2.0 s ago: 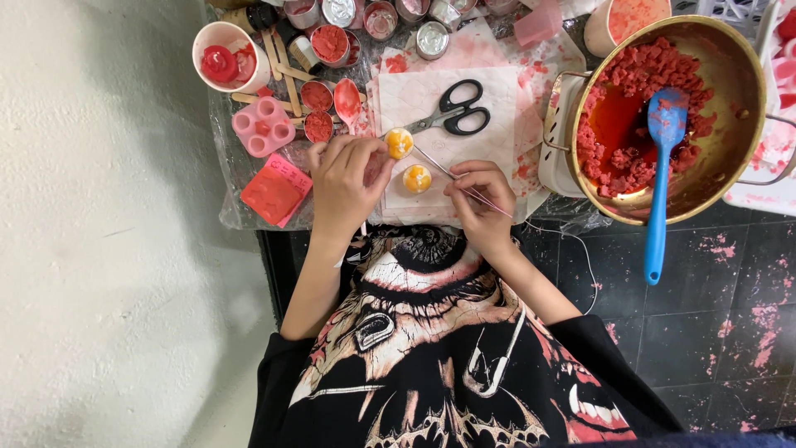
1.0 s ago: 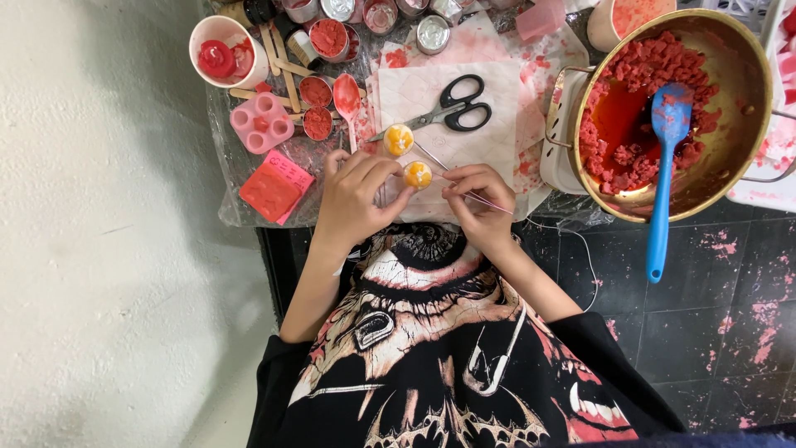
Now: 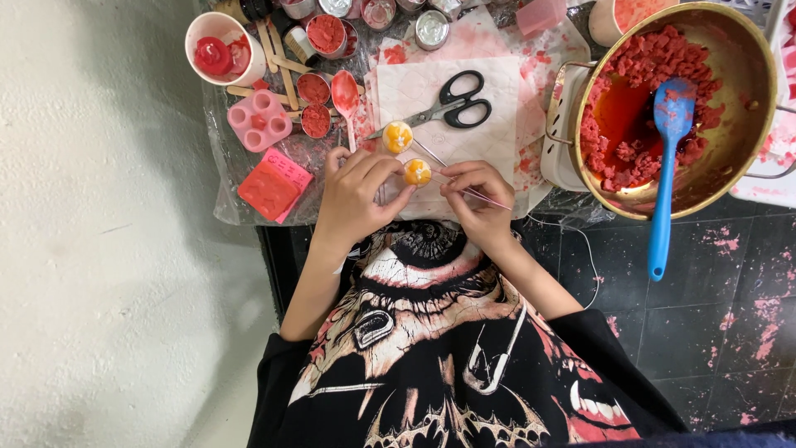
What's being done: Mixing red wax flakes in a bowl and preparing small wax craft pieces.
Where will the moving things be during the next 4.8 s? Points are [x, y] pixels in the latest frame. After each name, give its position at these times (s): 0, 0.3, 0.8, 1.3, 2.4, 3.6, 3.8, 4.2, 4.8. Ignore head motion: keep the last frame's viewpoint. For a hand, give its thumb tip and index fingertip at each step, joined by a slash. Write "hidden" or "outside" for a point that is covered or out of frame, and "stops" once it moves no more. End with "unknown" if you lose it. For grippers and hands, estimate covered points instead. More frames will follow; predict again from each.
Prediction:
orange and white wax ball: [397, 137] [397, 137] [397, 137] [397, 137] [397, 137] [395, 133] [393, 137] [394, 153] [437, 152]
orange and white wax ball: [417, 172] [417, 172] [418, 171] [419, 171] [415, 173] [443, 165] [444, 167] [445, 159] [463, 166]
thin pink wick: [478, 194] [477, 194] [478, 192] [479, 192] [277, 193] hidden hidden hidden hidden
left hand: [411, 185]/[397, 169] [410, 185]/[398, 170] [411, 186]/[399, 170] [415, 187]/[401, 169] [282, 188]/[277, 188] [401, 153]/[393, 96] [404, 152]/[388, 93] [404, 174]/[371, 102] [438, 175]/[436, 96]
right hand: [446, 187]/[454, 187] [446, 186]/[455, 186] [451, 183]/[460, 182] [452, 184]/[461, 182] [427, 173]/[433, 162] [432, 184]/[449, 141] [429, 181]/[444, 140] [427, 181]/[425, 140] [472, 143]/[436, 125]

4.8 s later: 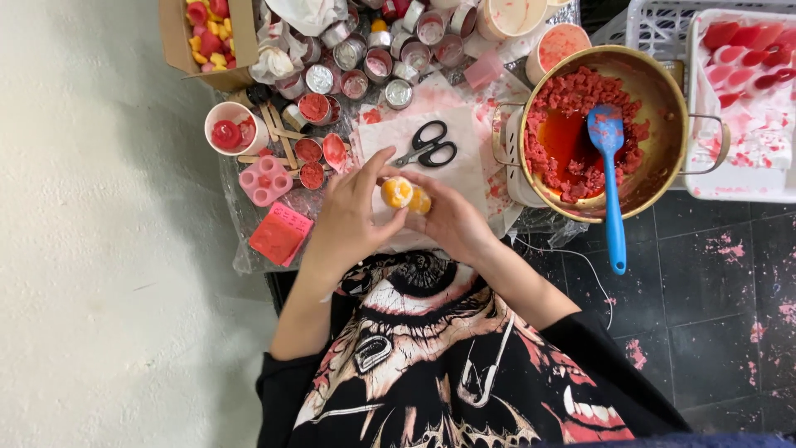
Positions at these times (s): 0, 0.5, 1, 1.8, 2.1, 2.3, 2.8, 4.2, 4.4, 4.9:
orange and white wax ball: [397, 192] [691, 141] hidden hidden [706, 157] stops
orange and white wax ball: [419, 200] outside [733, 202] [740, 173] [743, 161] stops
blue silicone spatula: [611, 171] [611, 171] [611, 171] [611, 171] [611, 171] [611, 171] [611, 171] [629, 141] [637, 164] [639, 131]
left hand: [403, 210]/[388, 148] [659, 166]/[734, 100] [682, 153]/[732, 135] [655, 199]/[671, 178] [685, 161]/[704, 154] [703, 108]/[688, 102] [505, 99]/[514, 61] [509, 163]/[497, 156] [505, 158]/[491, 148] [504, 171]/[490, 157]
right hand: [434, 181]/[405, 169] outside [696, 205]/[721, 195] [677, 198]/[724, 184] [697, 190]/[746, 185] [691, 183]/[716, 183] [566, 215]/[613, 184] [681, 164]/[645, 175] [717, 184]/[665, 185] [674, 159]/[654, 166]

